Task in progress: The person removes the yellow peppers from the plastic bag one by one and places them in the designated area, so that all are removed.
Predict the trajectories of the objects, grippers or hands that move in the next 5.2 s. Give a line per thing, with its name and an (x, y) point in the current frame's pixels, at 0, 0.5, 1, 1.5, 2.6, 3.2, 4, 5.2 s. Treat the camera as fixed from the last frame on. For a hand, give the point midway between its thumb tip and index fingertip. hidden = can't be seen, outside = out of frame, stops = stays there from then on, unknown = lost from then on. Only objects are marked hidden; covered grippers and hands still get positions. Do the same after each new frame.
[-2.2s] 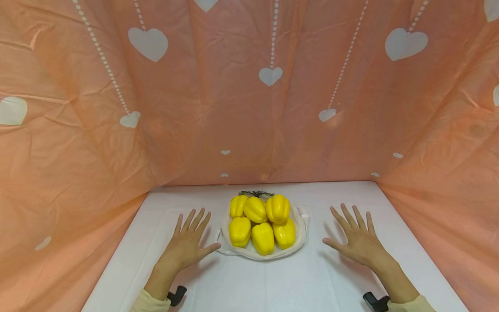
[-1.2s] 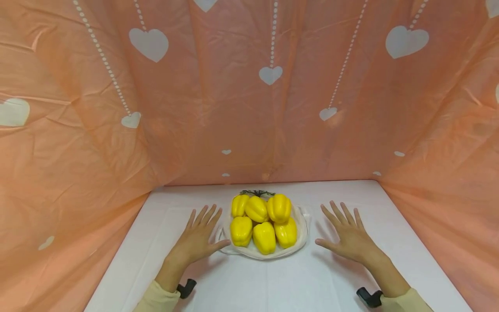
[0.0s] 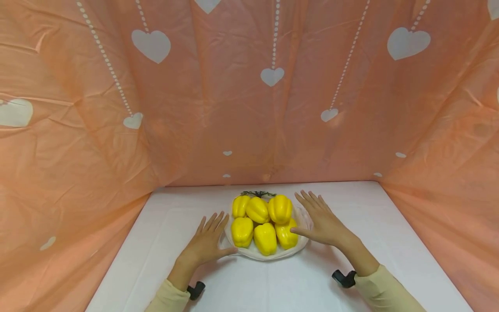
yellow bell pepper: (281, 209) (281, 209) (281, 209) (281, 209) (294, 201) (315, 201) (322, 202) (319, 202)
right hand: (291, 213) (282, 210) (279, 209) (279, 209) (293, 201) (315, 201) (322, 201) (317, 201)

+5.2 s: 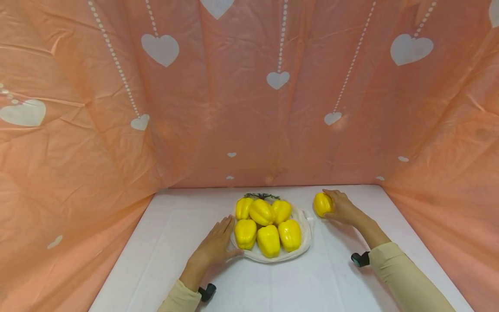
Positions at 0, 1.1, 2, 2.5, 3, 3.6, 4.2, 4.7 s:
yellow bell pepper: (262, 212) (262, 212) (262, 212) (262, 212) (262, 212) (265, 209) (278, 203) (291, 200)
right hand: (320, 204) (291, 197) (267, 206) (262, 208) (260, 210) (262, 207) (274, 203) (288, 201)

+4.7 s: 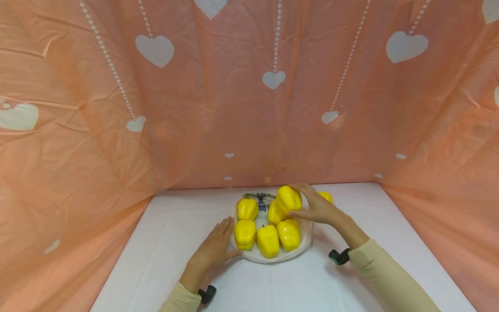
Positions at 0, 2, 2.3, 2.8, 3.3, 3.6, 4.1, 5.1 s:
yellow bell pepper: (289, 199) (339, 190) (343, 191) (345, 196) (343, 200) stops
right hand: (286, 200) (337, 191) (342, 192) (342, 197) (339, 201) (339, 202) (338, 203) (326, 203)

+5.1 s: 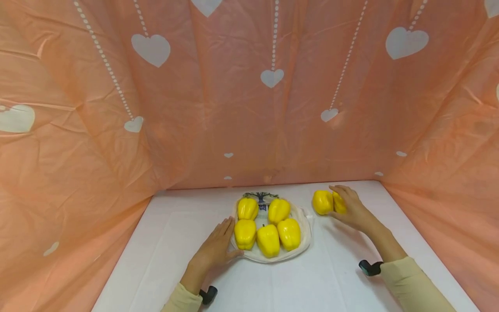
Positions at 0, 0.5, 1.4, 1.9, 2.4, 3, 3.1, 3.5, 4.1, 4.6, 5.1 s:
yellow bell pepper: (289, 234) (289, 234) (289, 234) (289, 234) (289, 233) (289, 233) (290, 233) (289, 232) (293, 227) (305, 221) (317, 217)
right hand: (327, 201) (314, 211) (293, 230) (288, 232) (288, 233) (288, 233) (288, 233) (288, 231) (293, 227) (305, 222) (319, 218)

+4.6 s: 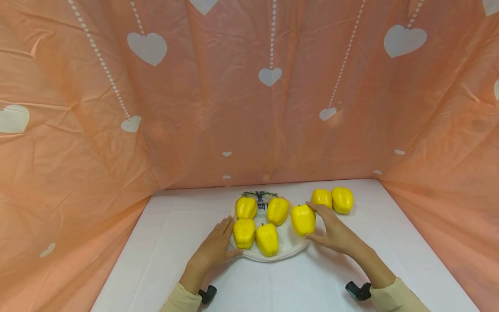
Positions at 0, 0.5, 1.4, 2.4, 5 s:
yellow bell pepper: (303, 220) (316, 217) (342, 207) (361, 196) (364, 202)
right hand: (304, 221) (318, 217) (343, 208) (361, 198) (363, 202)

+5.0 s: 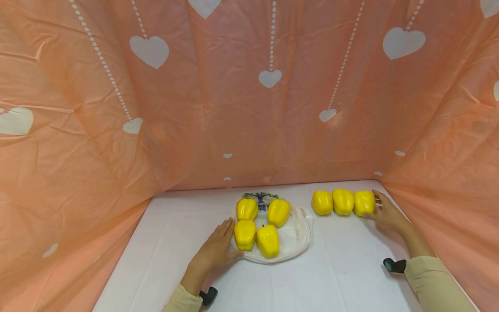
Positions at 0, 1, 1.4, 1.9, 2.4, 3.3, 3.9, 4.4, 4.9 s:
right hand: (364, 203) (359, 197) (346, 198) (327, 204) (307, 209) (282, 212) (278, 211) stops

